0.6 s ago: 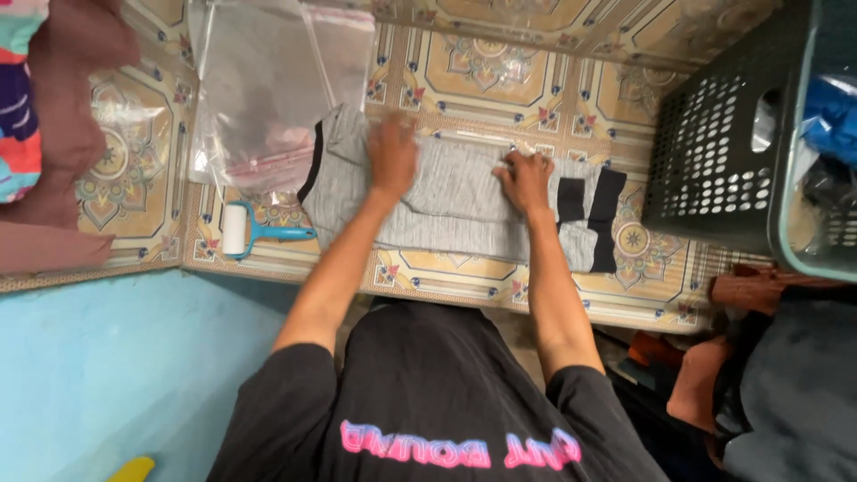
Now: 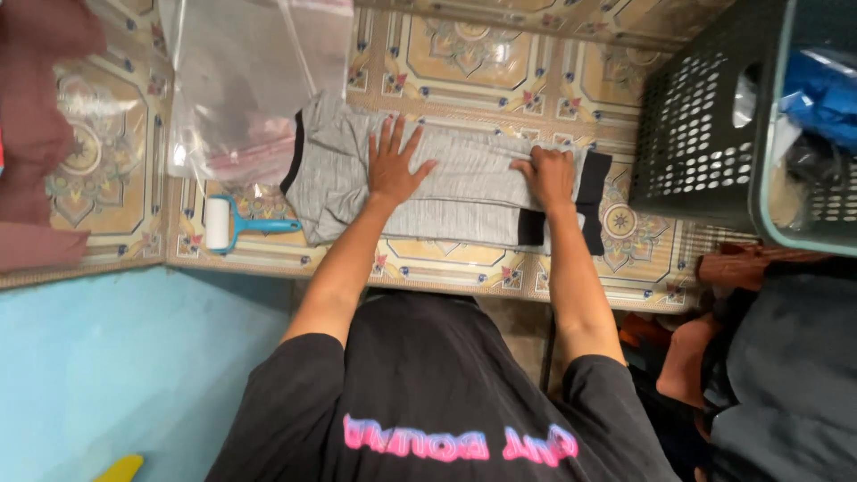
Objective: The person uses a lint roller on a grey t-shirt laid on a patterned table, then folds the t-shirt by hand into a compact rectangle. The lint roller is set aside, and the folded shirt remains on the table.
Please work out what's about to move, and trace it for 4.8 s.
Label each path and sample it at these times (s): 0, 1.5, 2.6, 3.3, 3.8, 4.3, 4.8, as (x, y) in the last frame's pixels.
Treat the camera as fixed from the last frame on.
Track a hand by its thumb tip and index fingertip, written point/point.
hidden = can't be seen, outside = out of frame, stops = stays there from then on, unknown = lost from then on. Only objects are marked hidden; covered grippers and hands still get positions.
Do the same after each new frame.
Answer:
grey shirt with black trim: (446, 182) (447, 186) (443, 188) (442, 183) (424, 180) (388, 170) (387, 169)
left hand: (438, 161)/(425, 126) (495, 249)/(517, 208) (461, 220)/(450, 183) (521, 228)/(529, 213) (523, 256)/(500, 210) (418, 208)/(407, 210) (419, 203)/(424, 176)
right hand: (513, 163)/(534, 159) (516, 212)/(535, 189) (505, 230)/(523, 207) (541, 257)/(544, 246) (515, 216)/(519, 200) (424, 204)/(428, 181) (428, 208)/(432, 179)

